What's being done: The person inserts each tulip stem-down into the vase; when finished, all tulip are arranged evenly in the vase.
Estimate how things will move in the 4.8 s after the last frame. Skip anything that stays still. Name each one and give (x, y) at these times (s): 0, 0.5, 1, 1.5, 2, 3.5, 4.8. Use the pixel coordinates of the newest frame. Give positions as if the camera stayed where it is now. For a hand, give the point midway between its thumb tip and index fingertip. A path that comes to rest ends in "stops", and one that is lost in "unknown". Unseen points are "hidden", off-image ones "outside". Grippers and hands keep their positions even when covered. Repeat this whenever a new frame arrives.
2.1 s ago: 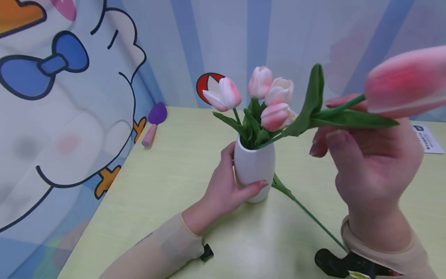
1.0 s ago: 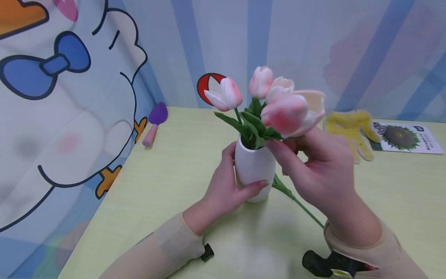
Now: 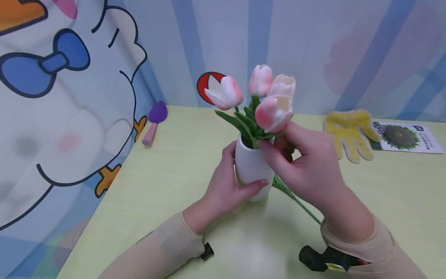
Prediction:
pink tulip with green stem: (272, 118) (267, 122) (262, 127) (262, 127) (258, 125) stops
pink tulip with green stem: (292, 196) (292, 196) (292, 196) (292, 196) (292, 196) (292, 194) (299, 191)
right hand: (264, 145) (263, 149) (263, 152) (263, 155) (280, 160) (291, 195) (292, 188)

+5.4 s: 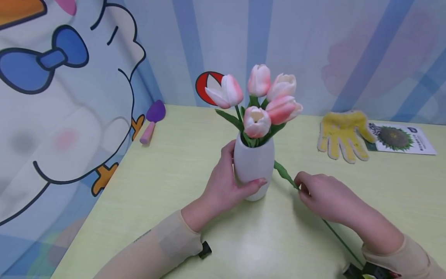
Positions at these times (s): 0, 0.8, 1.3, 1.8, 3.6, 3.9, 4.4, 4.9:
pink tulip with green stem: (297, 188) (297, 182) (298, 178) (300, 171) (303, 162) (305, 159) (307, 156) (308, 153)
right hand: (289, 185) (291, 181) (291, 178) (294, 172) (297, 166) (298, 164) (300, 163) (301, 162)

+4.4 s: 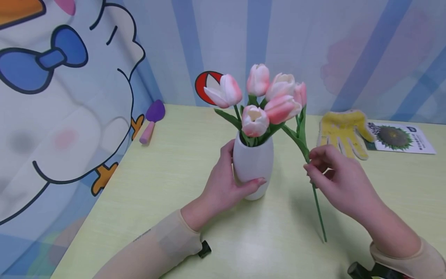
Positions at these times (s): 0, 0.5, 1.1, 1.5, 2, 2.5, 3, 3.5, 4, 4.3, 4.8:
pink tulip with green stem: (306, 155) (308, 153) (311, 149) (313, 147) (316, 144) (317, 143) (320, 141) (325, 140) stops
right hand: (299, 162) (300, 161) (304, 159) (305, 158) (308, 157) (307, 156) (309, 157) (312, 157) stops

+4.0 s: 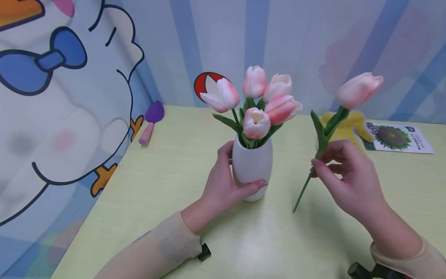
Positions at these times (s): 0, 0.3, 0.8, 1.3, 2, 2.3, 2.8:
pink tulip with green stem: (324, 140) (323, 140) (327, 141) (328, 141) (330, 144) (329, 143) (337, 132)

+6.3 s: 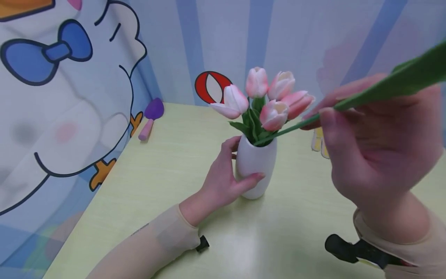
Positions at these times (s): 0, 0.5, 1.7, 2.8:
pink tulip with green stem: hidden (339, 98) (285, 120) hidden

